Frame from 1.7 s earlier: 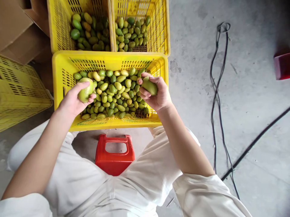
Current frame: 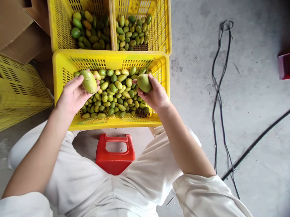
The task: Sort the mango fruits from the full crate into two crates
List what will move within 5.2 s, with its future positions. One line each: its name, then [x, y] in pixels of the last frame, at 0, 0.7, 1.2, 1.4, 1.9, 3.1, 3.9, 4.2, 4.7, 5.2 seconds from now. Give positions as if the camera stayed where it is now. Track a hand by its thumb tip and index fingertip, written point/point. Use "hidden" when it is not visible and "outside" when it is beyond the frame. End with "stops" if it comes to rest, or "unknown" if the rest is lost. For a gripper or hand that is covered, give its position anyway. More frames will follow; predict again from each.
large light-green mango: [88, 81] [85, 88] [92, 87] [87, 88] [91, 85] [85, 93] [90, 92] [92, 98] [88, 99] [99, 93]
left hand: [85, 74]/[82, 70] [80, 73]/[82, 78] [88, 74]/[90, 78] [87, 72]/[82, 81] [83, 72]/[89, 75] [88, 77]/[85, 83] [87, 77]/[89, 81] [98, 86]/[93, 87] [94, 83]/[89, 86] [105, 91]/[104, 87]
right hand: [147, 68]/[140, 78] [142, 73]/[137, 77] [144, 75]/[138, 73] [147, 70]/[140, 75] [152, 66]/[140, 75] [152, 71]/[145, 72] [144, 73]/[142, 75] [144, 69]/[139, 76] [150, 66]/[142, 74] [151, 68]/[142, 77]

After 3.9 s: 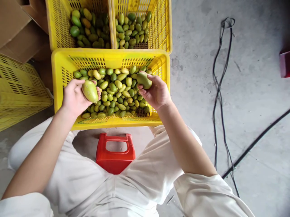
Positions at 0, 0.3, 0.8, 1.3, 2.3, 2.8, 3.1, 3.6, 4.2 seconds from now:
large light-green mango: [90, 91] [92, 97] [88, 99] [99, 92] [90, 87] [90, 84] [85, 80] [89, 85] [83, 85]
left hand: [87, 76]/[89, 80] [97, 85]/[93, 86] [94, 82]/[89, 85] [105, 90]/[104, 87] [92, 75]/[94, 82] [86, 69]/[90, 81] [77, 65]/[84, 73] [89, 73]/[92, 74] [76, 66]/[85, 80]
right hand: [145, 72]/[142, 74] [144, 68]/[140, 74] [150, 64]/[143, 73] [152, 66]/[142, 76] [150, 67]/[146, 76] [151, 63]/[140, 75] [148, 66]/[139, 73] [155, 63]/[140, 72] [151, 65]/[140, 71]

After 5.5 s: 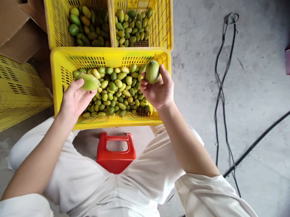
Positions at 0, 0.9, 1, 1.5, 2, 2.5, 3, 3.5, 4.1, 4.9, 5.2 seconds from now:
large light-green mango: [87, 82] [87, 78] [87, 78] [81, 77] [80, 76] [82, 79] [82, 80] [87, 82] [77, 76] [74, 86] [72, 85]
small green mango: [152, 72] [147, 75] [147, 75] [153, 76] [150, 70] [153, 75] [148, 73] [147, 78] [143, 81] [134, 108] hidden
left hand: [85, 77]/[80, 76] [82, 74]/[80, 74] [78, 70]/[79, 75] [71, 65]/[79, 74] [72, 65]/[80, 72] [63, 59]/[80, 74] [74, 63]/[82, 76] [81, 70]/[86, 75] [73, 67]/[69, 71] [68, 70]/[71, 75] [66, 70]/[67, 73]
right hand: [166, 56]/[145, 70] [153, 61]/[146, 69] [155, 59]/[148, 71] [162, 59]/[147, 71] [156, 59]/[145, 63] [158, 59]/[149, 69] [154, 60]/[141, 71] [151, 63]/[146, 71] [147, 70]/[139, 72] [132, 92]/[131, 96] [141, 46]/[134, 44]

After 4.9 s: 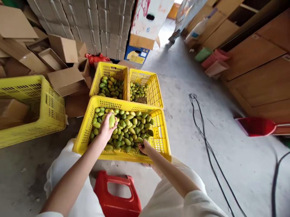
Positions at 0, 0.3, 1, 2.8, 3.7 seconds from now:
left hand: [112, 111]/[113, 114] [111, 111]/[112, 113] [108, 118]/[108, 117] unknown
right hand: [141, 131]/[139, 133] [150, 105]/[146, 103] [134, 148]/[133, 152] [132, 150]/[130, 151] [141, 140]/[140, 136]

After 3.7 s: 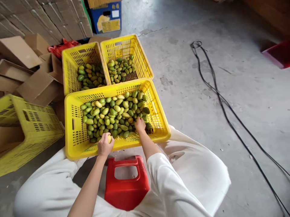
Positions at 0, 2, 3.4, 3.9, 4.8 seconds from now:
pale yellow mango: [109, 139] [101, 132] [94, 121] [90, 122] [91, 118]
slim yellowish-green mango: hidden [128, 113] [126, 109] [128, 110] [119, 115]
left hand: [110, 136]/[110, 135] [98, 126]/[101, 127] [91, 118]/[94, 114] [85, 114]/[94, 115] [84, 113]/[89, 113]
right hand: [136, 122]/[136, 119] [124, 103]/[127, 115] [126, 105]/[124, 104] [125, 101]/[129, 107] [119, 113]/[123, 110]

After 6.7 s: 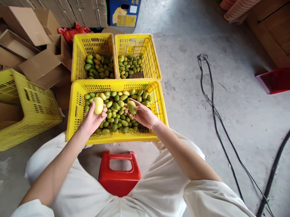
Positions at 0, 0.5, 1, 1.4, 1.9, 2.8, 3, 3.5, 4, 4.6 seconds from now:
pale yellow mango: [98, 105] [106, 107] [99, 110] [101, 109] [103, 109] [105, 103] [100, 107] [102, 107] [104, 108] [102, 109]
slim yellowish-green mango: [132, 107] [137, 108] [134, 109] [130, 107] [131, 107] [134, 107] [138, 109] [137, 107] [131, 104] [137, 107]
left hand: [98, 97]/[101, 102] [104, 103]/[109, 98] [97, 97]/[103, 102] [98, 102]/[101, 105] [100, 100]/[102, 101] [101, 101]/[101, 98] [97, 97]/[101, 102] [99, 100]/[106, 101] [103, 103]/[102, 103] [97, 99]/[104, 102]
right hand: [133, 108]/[130, 100] [135, 99]/[134, 104] [130, 105]/[134, 107] [128, 111]/[129, 104] unknown

